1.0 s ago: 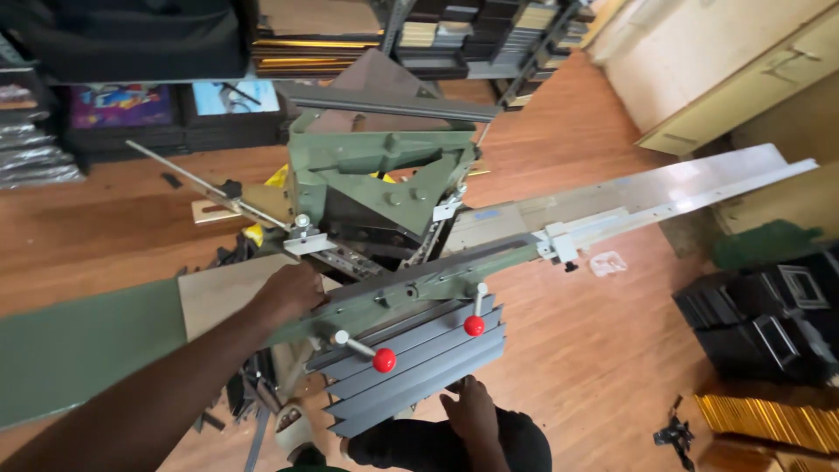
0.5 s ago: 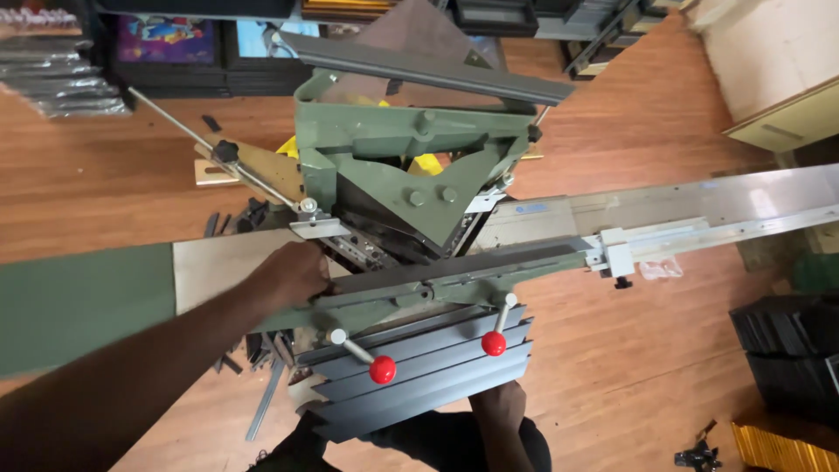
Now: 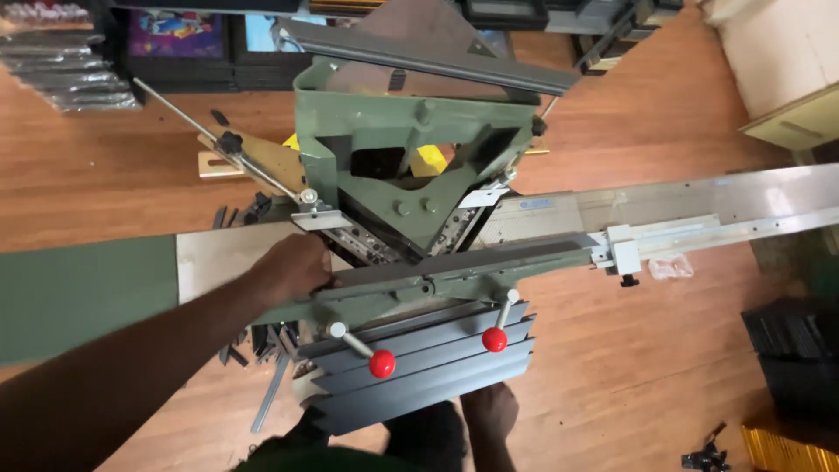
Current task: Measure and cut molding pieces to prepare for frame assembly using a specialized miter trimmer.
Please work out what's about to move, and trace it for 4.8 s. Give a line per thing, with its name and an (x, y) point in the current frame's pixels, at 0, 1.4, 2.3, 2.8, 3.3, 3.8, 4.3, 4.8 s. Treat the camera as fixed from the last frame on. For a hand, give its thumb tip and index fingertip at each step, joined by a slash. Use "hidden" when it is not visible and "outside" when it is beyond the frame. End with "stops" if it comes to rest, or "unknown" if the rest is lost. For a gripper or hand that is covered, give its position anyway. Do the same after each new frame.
long gray molding strip: (496, 254) (499, 257) (505, 262) (507, 268) stops
short gray molding offcut: hidden hidden (367, 280) (369, 282) (305, 283) (300, 262) (382, 252) (372, 269)
green triangular cutter head: (409, 207) (411, 219) (415, 221) (415, 236) (420, 217) (435, 192) (435, 168) (413, 178)
left hand: (334, 288)/(315, 283) (321, 277)/(311, 275) (321, 284)/(308, 282) (329, 283)/(320, 280) (275, 296)/(268, 284) (268, 264)/(275, 258) (361, 252)/(365, 249) (373, 258)/(375, 248)
right hand: (469, 380)/(478, 385) (503, 344)/(507, 343) (509, 332)/(506, 335) (509, 354)/(509, 355) (465, 380)/(472, 377) (457, 390)/(471, 380) (462, 408)/(473, 388) (523, 402)/(526, 393)

